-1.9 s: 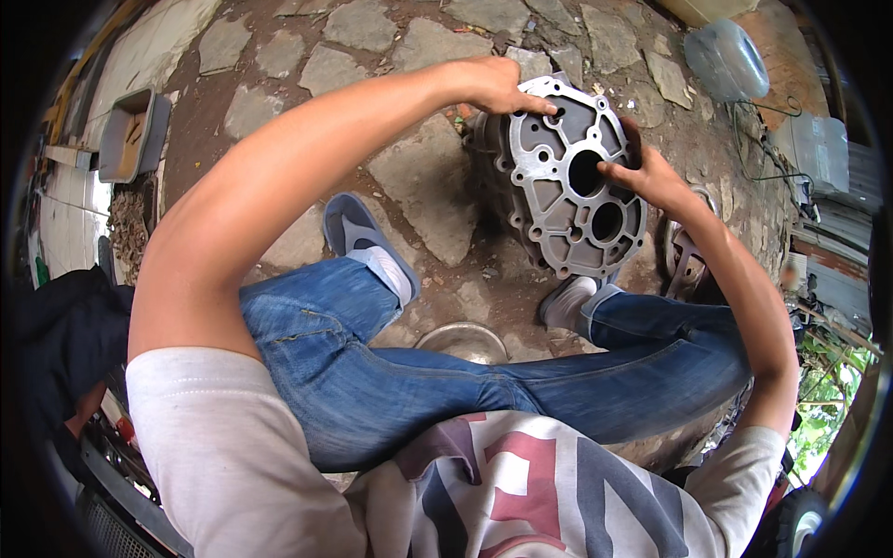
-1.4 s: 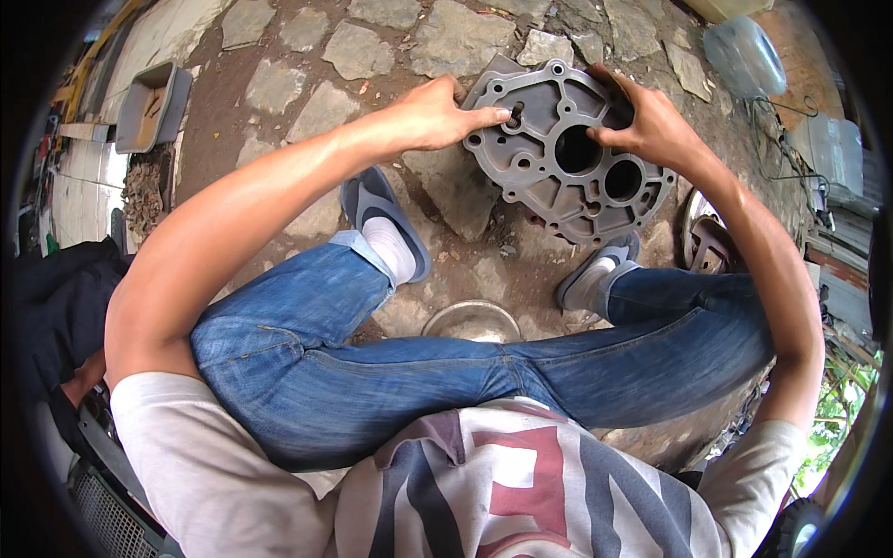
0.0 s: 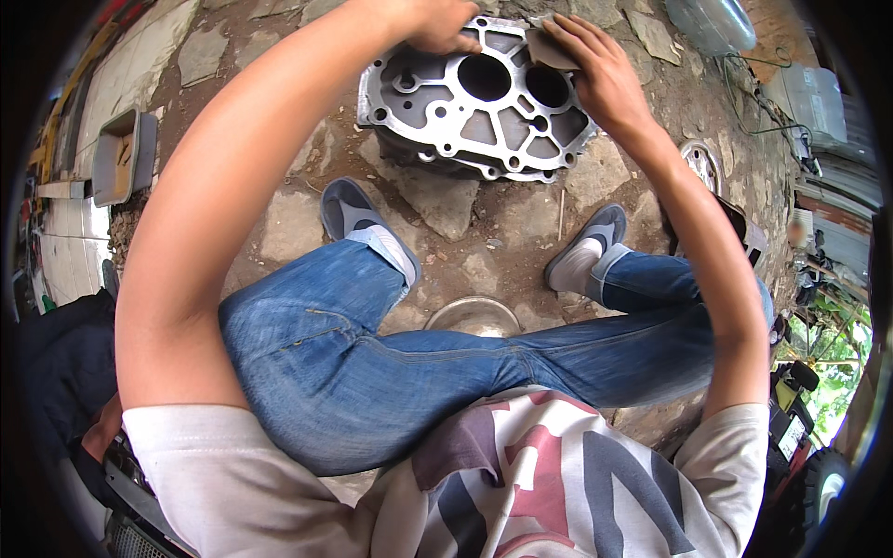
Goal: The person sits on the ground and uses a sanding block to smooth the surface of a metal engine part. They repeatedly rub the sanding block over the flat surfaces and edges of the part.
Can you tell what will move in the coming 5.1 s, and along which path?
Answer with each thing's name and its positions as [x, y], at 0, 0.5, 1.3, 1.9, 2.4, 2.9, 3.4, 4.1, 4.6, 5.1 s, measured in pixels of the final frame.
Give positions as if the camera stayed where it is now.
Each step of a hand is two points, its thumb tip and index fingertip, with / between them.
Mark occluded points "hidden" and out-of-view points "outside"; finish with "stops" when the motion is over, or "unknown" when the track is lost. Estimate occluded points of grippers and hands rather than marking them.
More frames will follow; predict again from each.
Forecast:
brown sandpaper piece: [550, 49] [614, 40] [599, 49] [589, 50] [580, 36] [581, 44] [585, 51] [595, 41] [553, 44] [556, 37]
left hand: [477, 49]/[466, 14] [512, 57]/[500, 19] [482, 188]/[552, 118] [466, 174]/[554, 123] [467, 173]/[554, 127] [468, 174]/[550, 137] [479, 161]/[546, 140] [473, 178]/[542, 145] [483, 54]/[478, 25] [501, 37]/[479, 36]
right hand: [586, 65]/[547, 19] [601, 73]/[600, 26] [600, 63]/[591, 44] [590, 61]/[575, 56] [573, 39]/[573, 33] [558, 54]/[576, 40] [559, 58]/[577, 48] [588, 47]/[590, 38] [569, 64]/[556, 38] [569, 65]/[561, 32]

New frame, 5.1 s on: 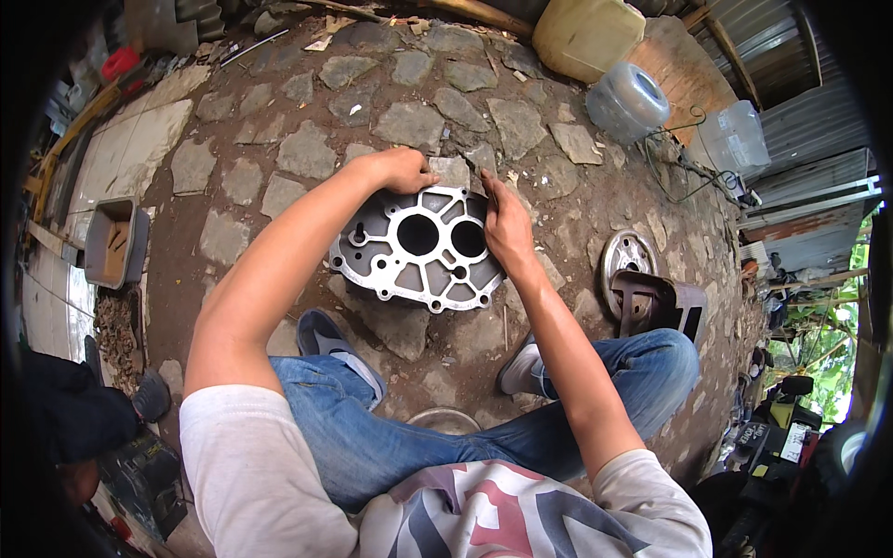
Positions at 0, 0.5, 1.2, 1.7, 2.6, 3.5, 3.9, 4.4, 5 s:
brown sandpaper piece: [481, 177] [483, 181] [469, 185] [470, 185] [467, 188] [459, 234] [437, 260] [445, 265] [445, 257]
left hand: [438, 183]/[422, 182] [395, 193]/[373, 188] [396, 186]/[389, 168] [421, 202]/[416, 182] [412, 199]/[392, 157] [416, 184]/[398, 195] [405, 171]/[385, 195] [396, 171]/[378, 184] [425, 224]/[423, 176]
right hand: [494, 201]/[485, 172] [493, 205]/[483, 174] [473, 199]/[467, 174] [479, 206]/[470, 177] [485, 212]/[464, 182] [462, 262]/[449, 228] [443, 287]/[429, 250] [446, 291]/[431, 254] [454, 281]/[440, 246]

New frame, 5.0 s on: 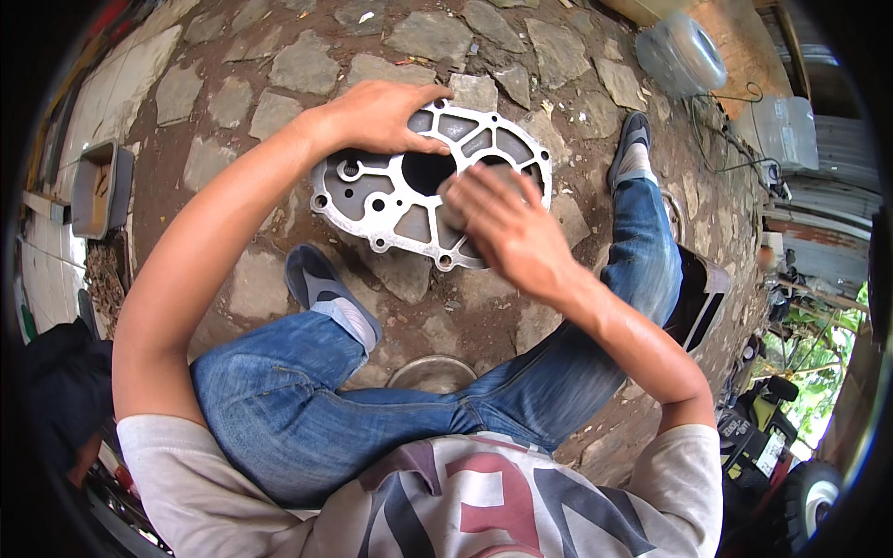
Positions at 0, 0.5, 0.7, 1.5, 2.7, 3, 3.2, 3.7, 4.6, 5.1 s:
brown sandpaper piece: [463, 195] [464, 181] [463, 190] [462, 183] [467, 163] [464, 169] [460, 166] [462, 168] [473, 172] [456, 186]
right hand: [472, 226]/[459, 182] [477, 216]/[453, 175] [471, 217]/[455, 178] [474, 210]/[464, 168] [468, 191]/[467, 157] [466, 196]/[465, 161] [460, 196]/[458, 160] [467, 191]/[462, 156] [473, 202]/[465, 164] [469, 203]/[462, 166]

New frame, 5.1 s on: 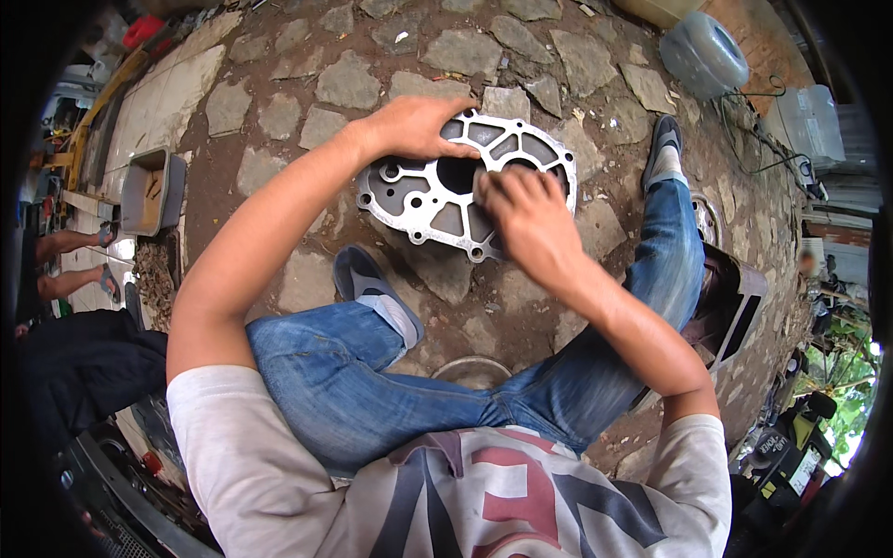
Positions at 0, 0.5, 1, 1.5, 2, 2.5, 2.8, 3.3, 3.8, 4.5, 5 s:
brown sandpaper piece: [487, 188] [483, 200] [488, 193] [503, 163] [499, 167] [508, 172] [512, 170] [491, 183] [481, 189] [479, 155] [487, 143]
left hand: [473, 156]/[470, 101] [472, 156]/[471, 101] [474, 157]/[470, 103] [471, 156]/[470, 101] [425, 91]/[410, 110] [418, 94]/[404, 119] [415, 93]/[402, 118] [414, 92]/[399, 120] [407, 98]/[400, 106] [429, 91]/[419, 99] [462, 142]/[455, 106]
right hand: [499, 204]/[492, 170] [497, 211]/[491, 177] [498, 206]/[492, 173] [514, 176]/[506, 149] [509, 187]/[494, 151] [512, 199]/[501, 161] [522, 195]/[506, 161] [505, 206]/[491, 171] [500, 208]/[486, 170] [493, 186]/[480, 150] [496, 173]/[485, 138]

